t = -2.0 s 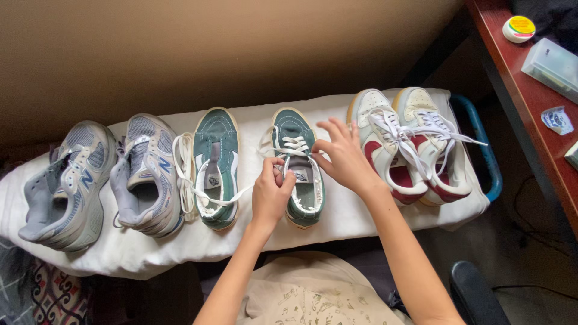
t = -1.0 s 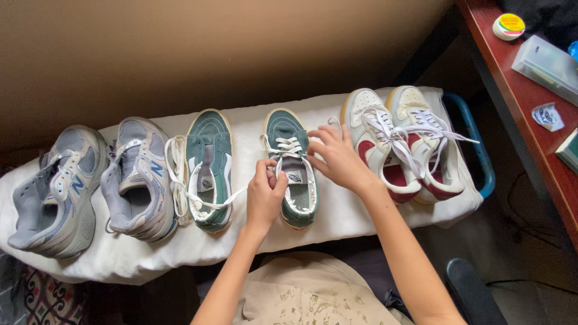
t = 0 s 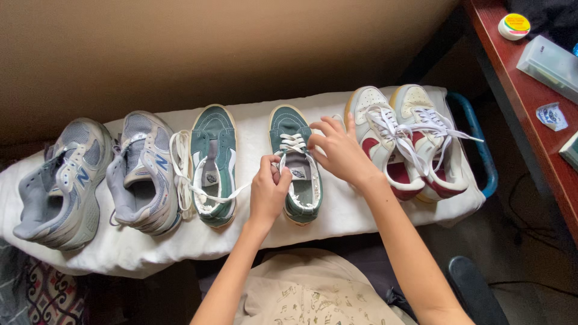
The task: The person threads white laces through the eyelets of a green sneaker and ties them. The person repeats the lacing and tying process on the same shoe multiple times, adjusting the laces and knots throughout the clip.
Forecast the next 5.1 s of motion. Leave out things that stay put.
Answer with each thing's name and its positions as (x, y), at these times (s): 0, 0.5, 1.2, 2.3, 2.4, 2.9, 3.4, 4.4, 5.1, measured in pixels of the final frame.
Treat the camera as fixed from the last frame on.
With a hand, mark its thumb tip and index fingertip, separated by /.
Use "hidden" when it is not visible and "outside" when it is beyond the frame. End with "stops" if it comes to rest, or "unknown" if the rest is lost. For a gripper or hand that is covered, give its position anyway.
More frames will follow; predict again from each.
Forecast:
white shoelace: (293, 146) (295, 147) (299, 147) (292, 146) (292, 146) (294, 152) (358, 128) (362, 150) (308, 138)
green sneaker: (295, 164) (297, 165) (307, 165) (302, 178) stops
left hand: (287, 169)/(279, 163) (288, 165)/(278, 160) (291, 160)/(281, 144) (271, 149)/(270, 160) (266, 148)/(269, 159) (271, 156)/(271, 155) (355, 116)/(351, 134) (344, 136)/(343, 124) (292, 109)/(306, 132)
right hand: (314, 153)/(314, 150) (317, 151)/(319, 149) (309, 155)/(318, 145) (312, 150)/(312, 156) (316, 148)/(315, 159) (322, 147)/(330, 163) (414, 111)/(415, 136) (426, 90)/(421, 118) (322, 114)/(301, 134)

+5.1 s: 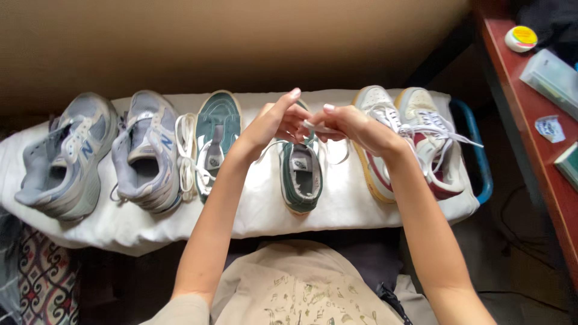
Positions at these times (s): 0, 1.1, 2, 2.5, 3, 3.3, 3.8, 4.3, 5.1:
white shoelace: (309, 129) (303, 132) (317, 125) (311, 133) (297, 155) (292, 151) (290, 150) (292, 142) (290, 140)
green sneaker: (299, 160) (299, 160) (299, 160) (299, 160) (299, 160) (295, 180) (288, 177) (292, 167) (292, 160)
left hand: (295, 99)/(307, 123) (289, 141)/(285, 136) (318, 126)/(318, 120) (298, 134)/(293, 143) (286, 144)/(282, 152) (292, 156)/(280, 160) (286, 161)/(279, 163) (282, 158)/(278, 162) (273, 158)/(279, 152)
right hand: (324, 104)/(302, 125) (338, 120)/(334, 125) (326, 120)/(324, 122) (333, 128)/(330, 121) (296, 150)/(299, 157) (295, 157)/(295, 161) (298, 157)/(301, 159) (295, 154)/(298, 155) (295, 147)/(298, 146)

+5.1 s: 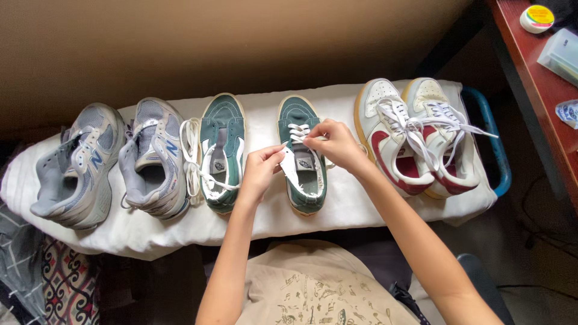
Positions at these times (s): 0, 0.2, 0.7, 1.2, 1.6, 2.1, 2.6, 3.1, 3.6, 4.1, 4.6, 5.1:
white shoelace: (299, 135) (299, 131) (300, 124) (295, 129) (292, 133) (281, 141) (278, 142) (289, 136) (293, 137) (280, 143) (296, 134) (293, 136)
left hand: (282, 153)/(288, 147) (282, 150)/(288, 145) (285, 145)/(290, 140) (284, 142)/(283, 143) (268, 144)/(266, 146) (197, 143)/(194, 146) (128, 149)/(127, 150) (280, 145)/(279, 141) (244, 135)/(243, 149) (158, 134)/(162, 151) (279, 147)/(283, 143) (287, 145)/(283, 144)
right hand: (305, 142)/(308, 141) (303, 139)/(304, 138) (301, 137)/(303, 135) (296, 140)/(298, 140) (299, 143)/(305, 146) (298, 137)/(306, 143) (299, 134)/(307, 142) (297, 133)/(308, 140) (309, 126)/(311, 133) (299, 133)/(303, 138) (325, 139)/(317, 135) (305, 144)/(302, 142)

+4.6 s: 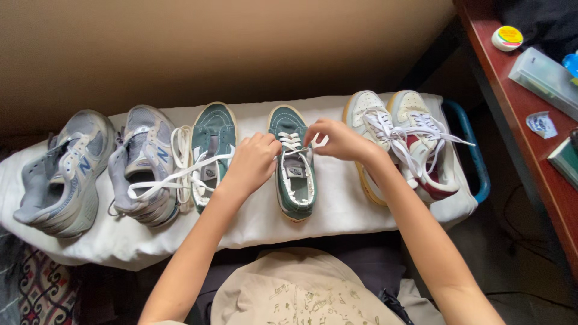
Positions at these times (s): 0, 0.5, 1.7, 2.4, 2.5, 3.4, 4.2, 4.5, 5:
white shoelace: (288, 145) (286, 147) (287, 146) (290, 145) (290, 144) (290, 141) (264, 139) (263, 151) (259, 140)
left hand: (272, 157)/(276, 154) (280, 156)/(276, 155) (270, 158)/(261, 165) (279, 160)/(271, 160) (278, 158)/(270, 159) (266, 164)/(261, 153) (230, 125)/(222, 143) (248, 130)/(240, 146) (241, 123)/(240, 138)
right hand: (316, 150)/(308, 145) (297, 154)/(295, 153) (300, 145)/(316, 150) (306, 159)/(310, 163) (307, 158)/(311, 162) (303, 156)/(316, 164) (292, 130)/(288, 136) (271, 117)/(259, 124) (257, 120)/(255, 129)

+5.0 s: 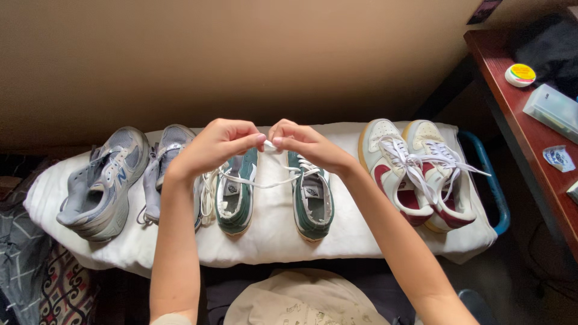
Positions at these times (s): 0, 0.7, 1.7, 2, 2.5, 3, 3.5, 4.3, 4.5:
white shoelace: (278, 155) (283, 158) (266, 132) (267, 147) (308, 166) (314, 158) (310, 151) (307, 153) (305, 151)
green sneaker: (310, 185) (310, 185) (310, 185) (310, 185) (310, 185) (310, 175) stops
left hand: (263, 138)/(260, 152) (230, 141)/(229, 155) (169, 119)/(166, 137) (192, 117)/(186, 128) (308, 154)/(312, 152) (314, 163)/(315, 155) (305, 168)/(312, 161) (313, 173)/(321, 164) (317, 168)/(323, 147)
right hand: (277, 136)/(274, 145) (281, 120)/(282, 117) (289, 111)/(300, 125) (282, 130)/(282, 132) (314, 177)/(324, 169) (330, 176)/(326, 174) (330, 174)/(327, 174) (334, 173)/(327, 173) (330, 172)/(324, 166)

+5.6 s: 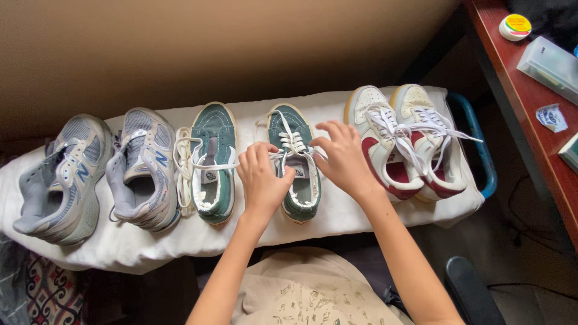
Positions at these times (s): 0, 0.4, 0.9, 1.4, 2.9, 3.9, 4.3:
left hand: (287, 169)/(274, 151) (287, 169)/(274, 153) (286, 169)/(276, 153) (286, 168)/(277, 151) (300, 154)/(294, 153) (281, 149)/(277, 154) (271, 153)/(275, 163)
right hand: (314, 156)/(313, 145) (329, 145)/(333, 143) (350, 142)/(350, 126) (351, 138)/(353, 135) (315, 160)/(314, 151) (316, 156)/(314, 153) (328, 151)/(323, 158)

